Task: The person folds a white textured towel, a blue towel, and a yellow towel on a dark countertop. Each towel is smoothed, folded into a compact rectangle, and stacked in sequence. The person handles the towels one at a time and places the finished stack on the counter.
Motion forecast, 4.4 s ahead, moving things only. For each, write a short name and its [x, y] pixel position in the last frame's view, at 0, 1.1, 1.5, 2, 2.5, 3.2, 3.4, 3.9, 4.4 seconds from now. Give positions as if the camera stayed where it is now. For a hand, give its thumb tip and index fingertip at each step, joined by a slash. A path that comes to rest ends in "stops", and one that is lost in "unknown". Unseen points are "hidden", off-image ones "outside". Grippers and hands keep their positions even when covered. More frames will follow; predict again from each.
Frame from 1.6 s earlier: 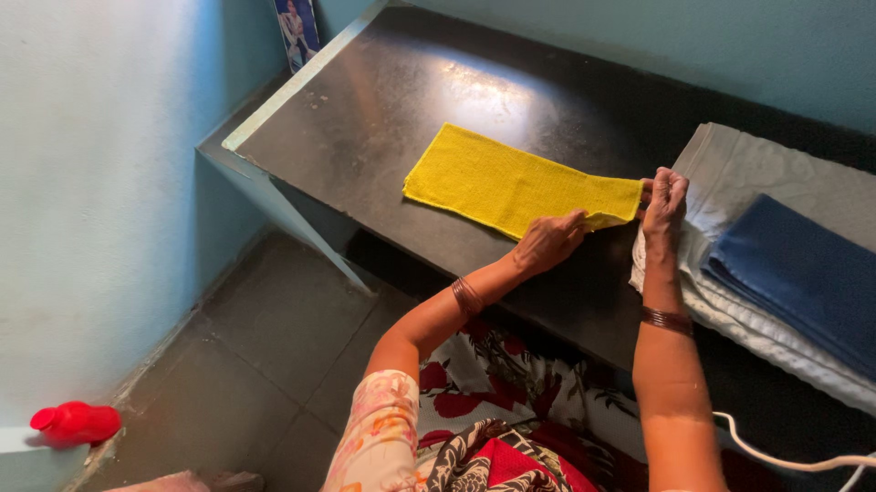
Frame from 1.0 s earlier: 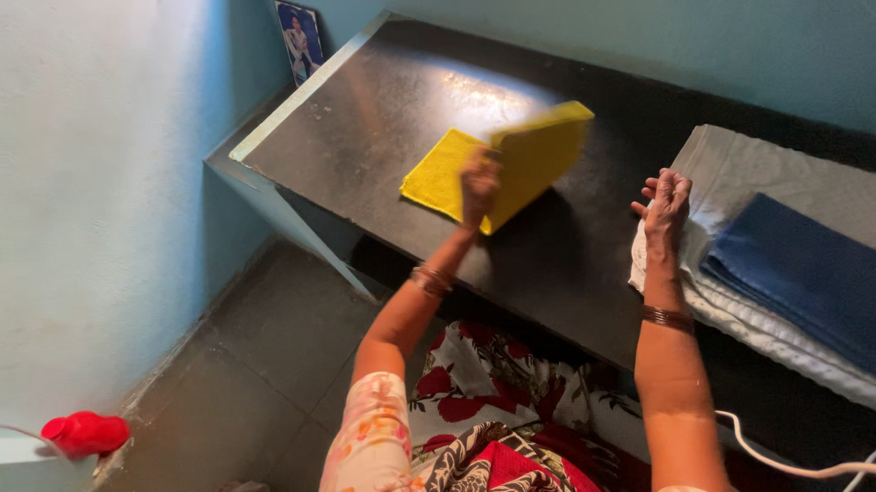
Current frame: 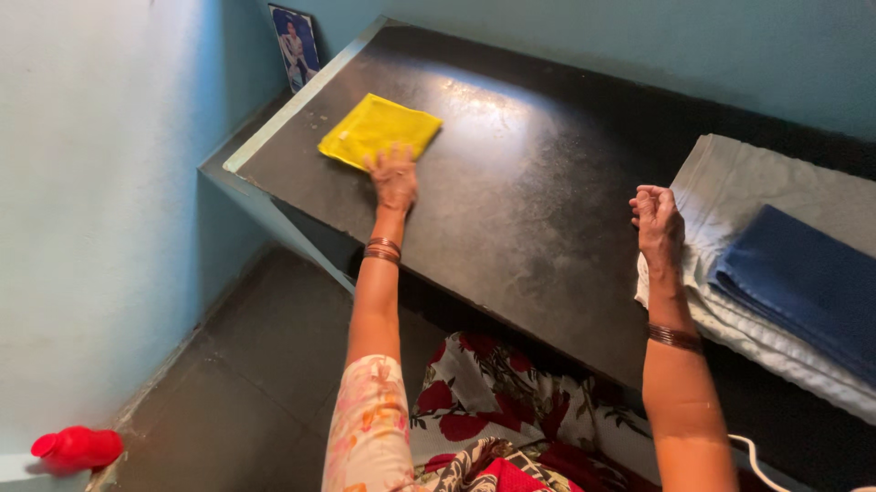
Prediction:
blue towel: [803, 287] [803, 287] [803, 287] [834, 304] [772, 282] [696, 243] [639, 232] [657, 235] [671, 246]
left hand: [411, 164]/[410, 143] [409, 161]/[397, 148] [409, 161]/[398, 149] [407, 162]/[397, 148] [522, 200]/[516, 157] [613, 242]/[630, 225] [587, 200]/[587, 199] [590, 206]/[591, 201] [598, 214]/[592, 217]
right hand: [641, 189]/[639, 189] [845, 284]/outside [714, 271]/[767, 249] [707, 287]/[727, 250] [687, 235]/[689, 207] [753, 218]/[763, 216] [679, 204]/[686, 210] [612, 222]/[625, 200] [610, 218]/[615, 208]

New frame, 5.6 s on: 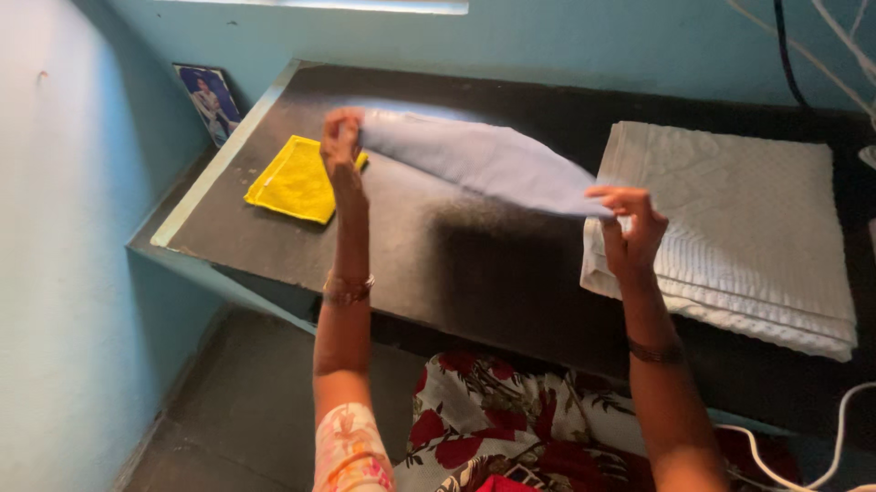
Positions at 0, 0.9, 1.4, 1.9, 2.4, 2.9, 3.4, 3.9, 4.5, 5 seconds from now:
blue towel: [476, 161] [463, 209] [468, 232] [461, 228] stops
left hand: [349, 130]/[356, 128] [482, 273]/[467, 249] [533, 244]/[535, 211] [451, 196]/[445, 167] [452, 211]/[439, 182] [443, 200]/[438, 176] [439, 200]/[430, 177] [444, 201]/[429, 176] [551, 226]/[532, 198] [549, 225]/[564, 207]
right hand: [603, 209]/[607, 197] [545, 230]/[554, 200] [550, 228]/[555, 207] [554, 228]/[558, 213] [556, 224]/[559, 211] [529, 222]/[535, 197] [453, 230]/[470, 193] [547, 205]/[569, 176] [570, 196]/[570, 188] [584, 188]/[588, 173]

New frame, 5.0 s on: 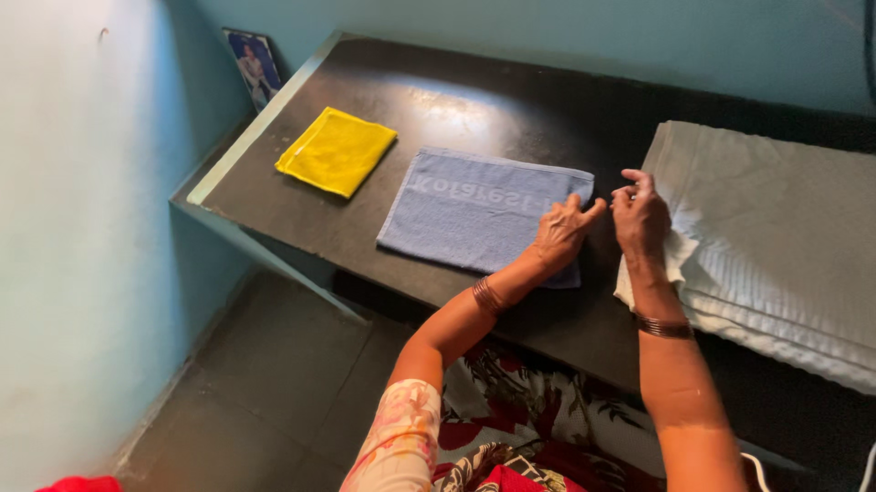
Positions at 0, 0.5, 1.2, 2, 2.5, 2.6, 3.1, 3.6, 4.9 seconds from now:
blue towel: [486, 216] [498, 220] [461, 200] [470, 191] [485, 198] [487, 200] [417, 174] [301, 143] [306, 154]
left hand: [578, 223]/[596, 206] [594, 246]/[595, 214] [484, 197]/[484, 162] [457, 185]/[430, 179] [463, 195]/[456, 156] [470, 200]/[468, 157] [393, 167]/[420, 141] [358, 166]/[338, 138] [552, 183]/[542, 173]
right hand: [620, 189]/[627, 174] [638, 187]/[645, 174] [634, 187]/[640, 176] [630, 183]/[635, 173] [628, 183]/[630, 174] [626, 184]/[628, 175] [624, 185]/[623, 179] [624, 184]/[621, 182] [657, 189]/[684, 177]

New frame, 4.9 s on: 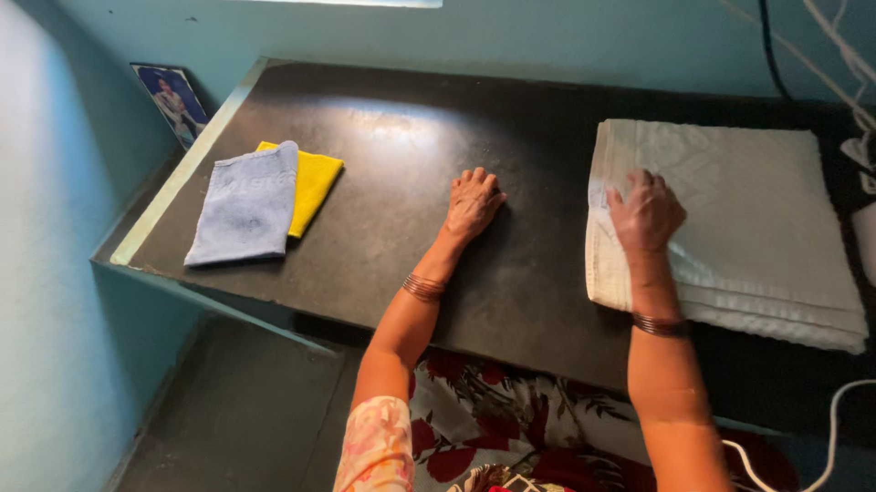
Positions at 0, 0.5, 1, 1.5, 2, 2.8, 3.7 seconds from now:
white textured towel: [720, 228] [662, 217] [598, 234] [600, 235] [605, 241] [617, 242] [620, 239]
left hand: [505, 196]/[494, 186] [506, 186]/[498, 176] [497, 182]/[482, 163] [501, 174]/[488, 168] [494, 182]/[524, 191] [522, 227]/[495, 221] [525, 234]/[532, 188]
right hand: [608, 189]/[631, 175] [552, 229]/[548, 222] [498, 278]/[505, 261] [506, 243]/[519, 232] [503, 240]/[538, 237] [561, 217]/[556, 214] [539, 214]/[538, 203]

